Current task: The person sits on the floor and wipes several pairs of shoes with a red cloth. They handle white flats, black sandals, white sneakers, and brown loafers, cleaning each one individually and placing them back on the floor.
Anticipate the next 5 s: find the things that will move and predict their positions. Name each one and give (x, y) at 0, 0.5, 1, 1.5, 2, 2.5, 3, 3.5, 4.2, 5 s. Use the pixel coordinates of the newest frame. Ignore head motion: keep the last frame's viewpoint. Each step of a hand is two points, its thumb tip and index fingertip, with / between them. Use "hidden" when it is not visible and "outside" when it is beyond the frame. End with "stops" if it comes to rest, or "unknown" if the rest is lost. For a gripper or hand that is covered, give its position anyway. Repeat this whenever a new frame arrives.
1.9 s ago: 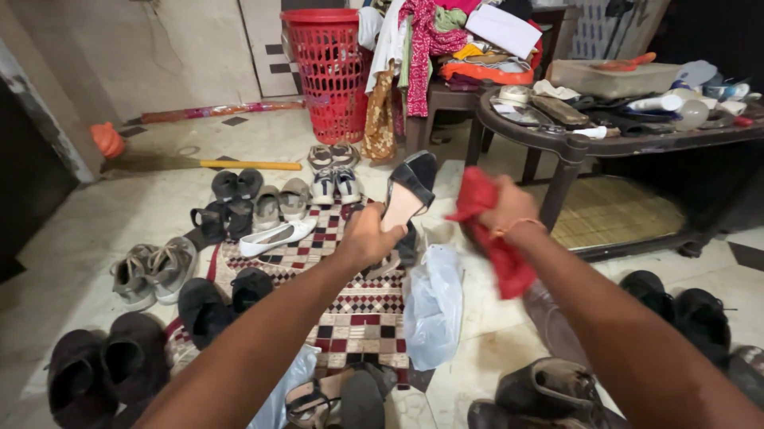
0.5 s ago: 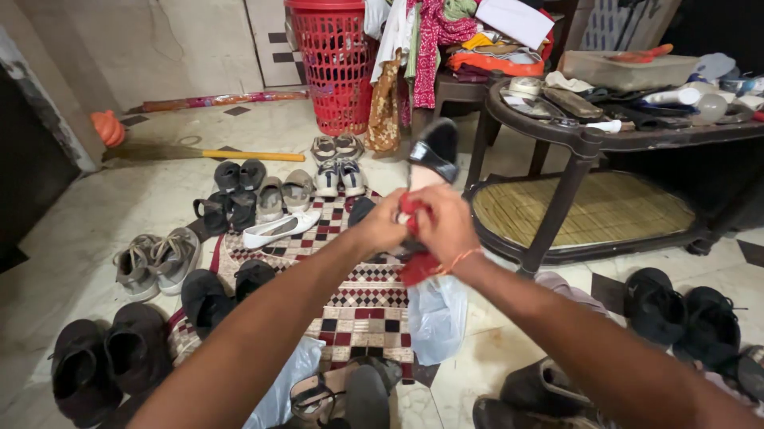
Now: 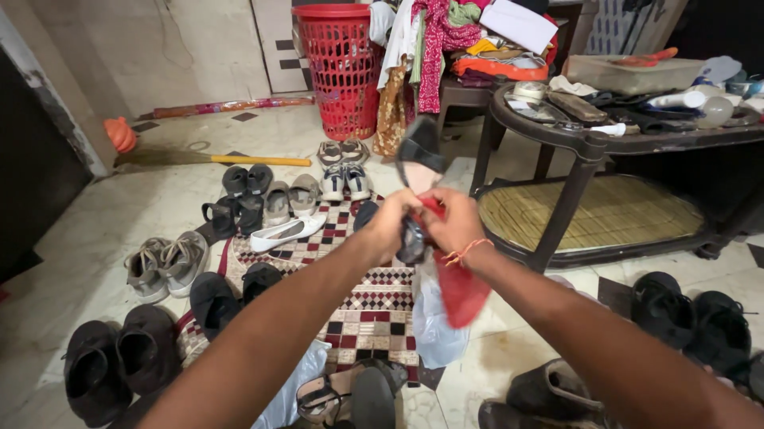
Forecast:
red cloth: (458, 276) (433, 257) (436, 237) (397, 265) (457, 248) (481, 224) (436, 248) (462, 286) (511, 208) (428, 204)
black ankle-strap sandal with beige insole: (419, 179) (406, 227) (397, 242) (409, 215) (433, 260) (411, 256) (428, 252) (416, 251) (409, 209) (404, 199)
left hand: (418, 203)/(435, 204) (417, 183)/(416, 180) (399, 170)/(400, 196) (400, 162)/(403, 173) (444, 231)/(423, 223) (422, 271)/(400, 247) (441, 252)/(429, 236) (428, 260)/(414, 245) (410, 218)/(398, 202) (391, 175)/(405, 185)
right hand: (422, 211)/(418, 198) (432, 187)/(432, 181) (470, 176)/(473, 176) (399, 211)/(405, 196) (437, 191)/(442, 212) (515, 157)/(509, 192) (421, 203)/(415, 219) (437, 217)/(452, 223) (588, 162)/(584, 171) (427, 205)/(421, 210)

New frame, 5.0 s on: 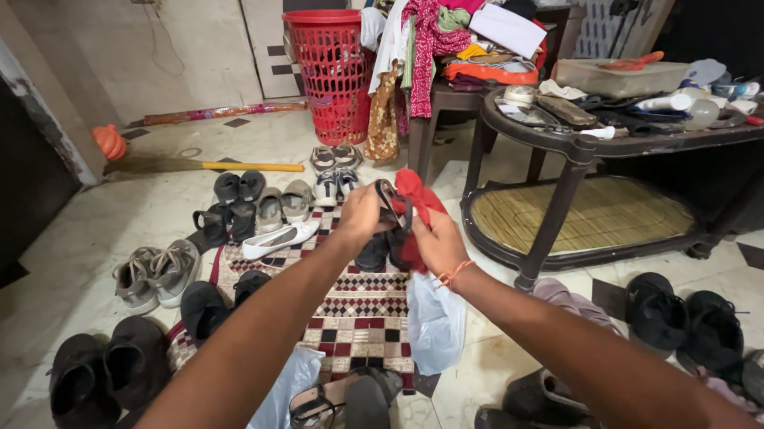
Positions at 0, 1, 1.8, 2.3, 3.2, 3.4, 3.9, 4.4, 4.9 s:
red cloth: (415, 214) (408, 235) (477, 223) (424, 233) (429, 291) stops
black ankle-strap sandal with beige insole: (393, 209) (375, 200) (388, 206) (399, 207) (397, 201) (402, 202) (419, 207) (426, 211) (471, 181)
left hand: (378, 184)/(393, 193) (362, 153)/(383, 185) (349, 153)/(374, 178) (362, 155)/(390, 179) (340, 152)/(375, 172) (344, 155)/(381, 175) (357, 179)/(364, 204) (392, 205)/(384, 206) (434, 173)/(416, 161)
right hand: (415, 215)/(409, 221) (418, 246)/(410, 224) (507, 182)/(506, 166) (449, 217)/(440, 194) (429, 203)/(420, 217) (447, 192)/(436, 215) (462, 197)/(468, 199) (478, 209)/(479, 218) (535, 184)/(534, 198)

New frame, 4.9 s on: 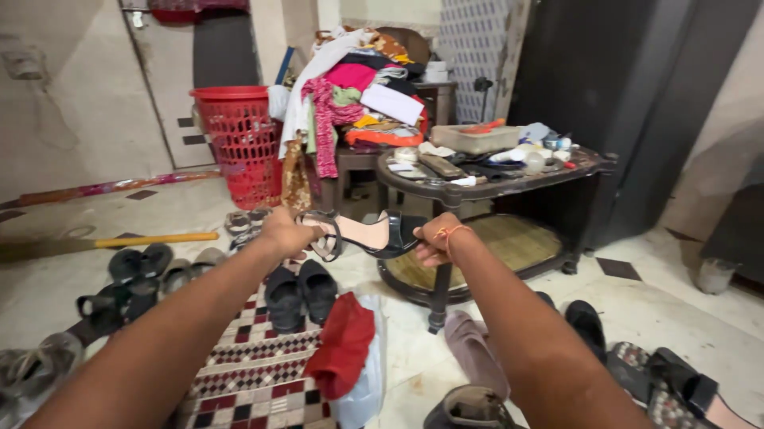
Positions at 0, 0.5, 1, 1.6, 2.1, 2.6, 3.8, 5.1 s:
black ankle-strap sandal with beige insole: (362, 234) (452, 276) (591, 328) outside outside outside outside outside
white sneaker with mauve trim: hidden outside outside outside outside outside (612, 417) (378, 264)
left hand: (324, 231)/(309, 221) (419, 271)/(414, 263) (545, 313)/(537, 296) (638, 422)/(624, 420) outside outside (425, 330)/(415, 318) (349, 268)/(355, 280)
right hand: (415, 231)/(417, 242) (515, 270)/(509, 281) (681, 332)/(674, 356) outside outside outside outside (428, 230)/(429, 229)

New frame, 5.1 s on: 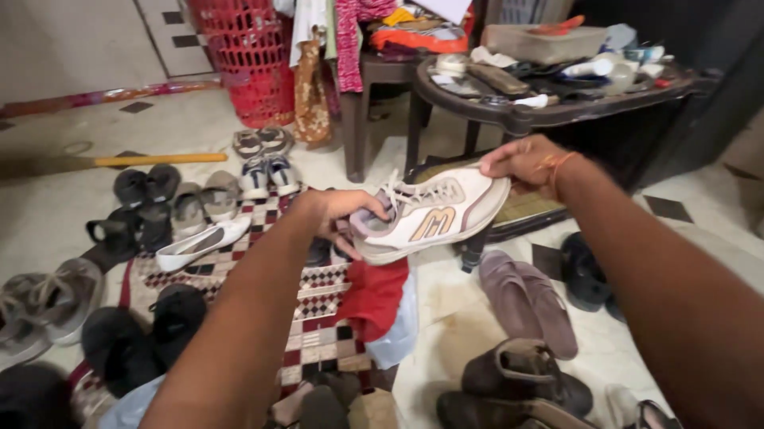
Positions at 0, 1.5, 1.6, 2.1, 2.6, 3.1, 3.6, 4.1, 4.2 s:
red cloth: (374, 296) (452, 155) (458, 152) (476, 140) (427, 152) (462, 134) (492, 107) (441, 162) (440, 163)
white sneaker with mauve trim: (430, 214) (445, 161) (456, 161) (435, 194) (386, 151) (438, 159) (466, 158) (375, 103) (371, 101)
left hand: (386, 212)/(390, 224) (420, 191)/(391, 175) (429, 181)/(402, 183) (421, 180)/(419, 201) (370, 151)/(372, 177) (412, 154)/(425, 172) (433, 151)/(452, 166) (367, 107)/(365, 119) (370, 109)/(355, 122)
right hand: (483, 169)/(482, 167) (470, 139)/(439, 143) (477, 136)/(442, 140) (457, 141)/(455, 120) (399, 198)/(396, 150) (456, 155)/(445, 159) (487, 98)/(459, 117) (456, 145)/(428, 151) (457, 144)/(429, 151)

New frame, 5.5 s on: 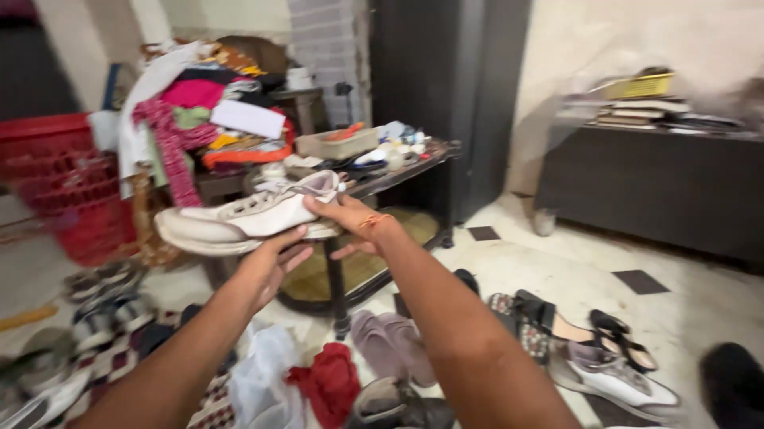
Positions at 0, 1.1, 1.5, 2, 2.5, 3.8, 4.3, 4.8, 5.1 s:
white sneaker with mauve trim: (251, 217) (697, 280) outside outside outside hidden hidden hidden hidden
left hand: (301, 233)/(301, 219) (641, 288)/(613, 271) outside outside (625, 367)/(624, 374) outside outside outside outside
right hand: (308, 199)/(320, 196) (710, 310)/(725, 314) outside outside (740, 399)/outside (94, 407)/(106, 393) outside outside outside

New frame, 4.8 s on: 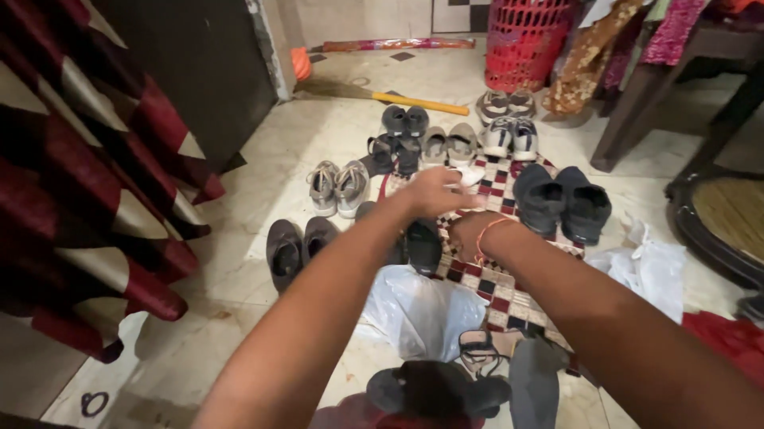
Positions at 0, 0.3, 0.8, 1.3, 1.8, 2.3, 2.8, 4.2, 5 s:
red cloth: (726, 348) (726, 348) (726, 348) (726, 348) (726, 348) (726, 348) (726, 348) (564, 183) (573, 211)
second black strappy sandal with beige insole: (499, 347) (499, 347) (499, 347) (499, 347) (515, 354) (533, 294) (559, 241) (516, 191) (513, 158)
left hand: (481, 206)/(464, 202) (506, 226)/(494, 228) (474, 296)/(458, 290) (495, 382)/(488, 347) (509, 373)/(492, 347) (519, 298)/(504, 282) (539, 238)/(527, 247) (493, 179)/(482, 192) (486, 154)/(472, 166)
right hand: (468, 255)/(464, 247) (457, 242)/(466, 247) (522, 265)/(533, 258) (560, 296)/(566, 284) (584, 301)/(590, 290) (672, 373)/(678, 366) outside/(675, 417) (557, 157)/(549, 145) (564, 198)/(563, 189)

